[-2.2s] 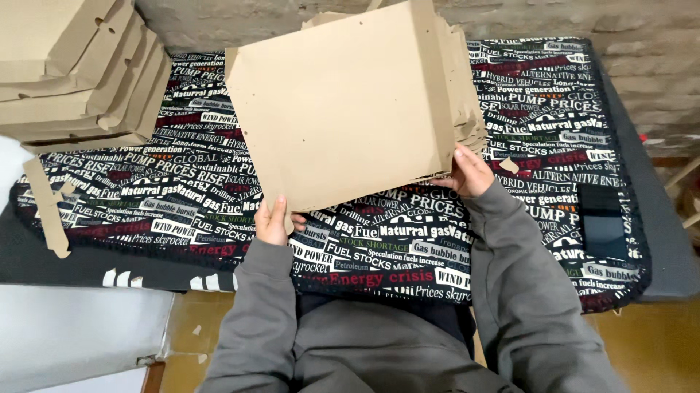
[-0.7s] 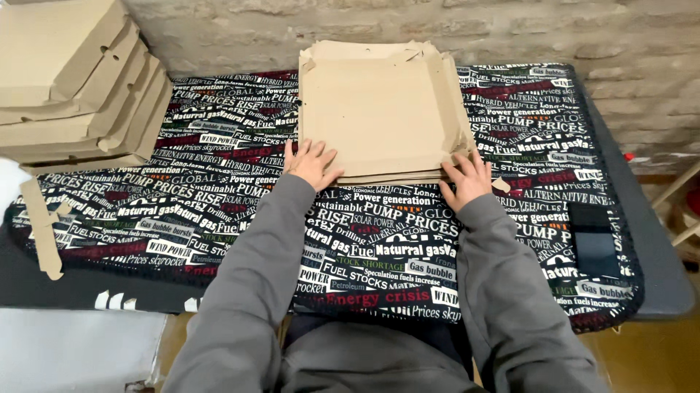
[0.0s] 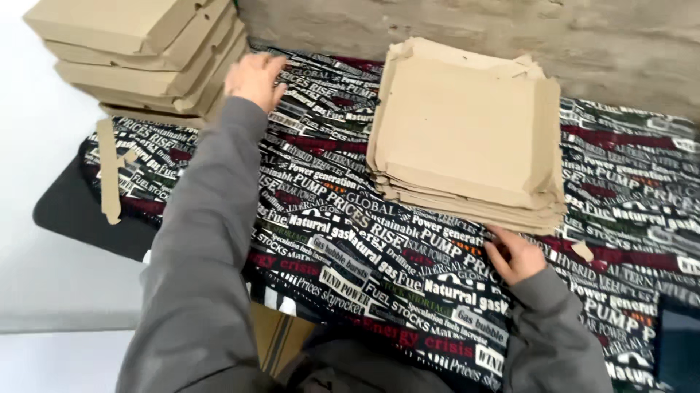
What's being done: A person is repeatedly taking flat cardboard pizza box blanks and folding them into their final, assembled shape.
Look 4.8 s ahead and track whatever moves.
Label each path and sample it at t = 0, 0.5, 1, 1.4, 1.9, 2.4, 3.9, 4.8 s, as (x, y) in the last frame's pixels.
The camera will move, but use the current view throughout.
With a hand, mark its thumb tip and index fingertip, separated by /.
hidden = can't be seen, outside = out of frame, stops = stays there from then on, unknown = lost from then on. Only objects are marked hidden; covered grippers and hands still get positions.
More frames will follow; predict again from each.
brown cardboard pizza box lid: (122, 5) (124, 4) (115, 7) (153, 10) (427, 278) (448, 306) (228, 194) (245, 223)
brown cardboard pizza box base tray: hidden hidden hidden hidden hidden hidden (430, 287) (437, 317)
left hand: (288, 87)/(284, 68) (153, 40)/(155, 24) (131, 24)/(132, 18) (120, 64)/(125, 55) (307, 297)/(320, 286) (358, 385)/(356, 327) (205, 281)/(210, 282) (325, 363)/(330, 321)
right hand: (488, 251)/(489, 229) (492, 253)/(490, 236) (492, 252)/(490, 237) (490, 254)/(489, 237) (519, 246)/(517, 216) (538, 234)/(538, 208) (524, 242)/(524, 217) (529, 252)/(525, 256)

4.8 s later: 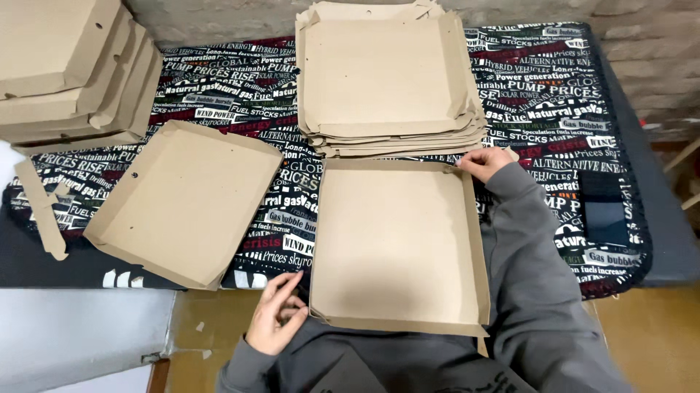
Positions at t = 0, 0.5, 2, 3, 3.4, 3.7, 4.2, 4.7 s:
brown cardboard pizza box lid: (186, 204) (186, 204) (186, 204) (186, 204) (186, 204) (186, 204) (182, 203) (205, 158)
brown cardboard pizza box base tray: (399, 245) (403, 252) (382, 226) (384, 45) (394, 70) (397, 68) (389, 70) (384, 71)
left hand: (305, 310)/(299, 273) (318, 331)/(310, 281) (312, 300)/(306, 279) (330, 112)/(315, 97) (317, 122)/(301, 104) (285, 212)/(260, 181) (219, 277)/(218, 261) (218, 268)/(231, 252)
right hand: (458, 162)/(457, 167) (464, 162)/(462, 169) (480, 138)/(485, 116) (472, 133)/(487, 113) (457, 140)/(460, 123) (464, 132)/(469, 112) (434, 132)/(437, 132) (438, 145)/(440, 130)

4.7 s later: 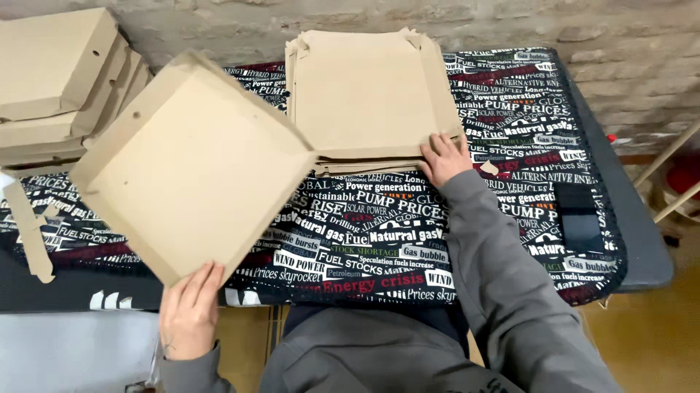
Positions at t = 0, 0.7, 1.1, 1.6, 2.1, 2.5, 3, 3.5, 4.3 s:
brown cardboard pizza box lid: (194, 172) (356, 127) (349, 122) (337, 122) (344, 160) (345, 214) (340, 237) (353, 275) (345, 268)
left hand: (205, 282)/(218, 265) (288, 208)/(265, 183) (279, 205)/(270, 184) (274, 213)/(262, 189) (238, 205)/(261, 199) (234, 193)/(235, 180) (207, 197)/(236, 209) (297, 179)/(303, 171) (300, 152)/(303, 172)
right hand: (419, 159)/(421, 145) (436, 167)/(434, 150) (433, 164)/(428, 151) (425, 175)/(419, 147) (426, 168)/(422, 158) (422, 185)/(417, 177) (423, 181)/(414, 166) (408, 205)/(394, 195) (407, 203)/(395, 194)

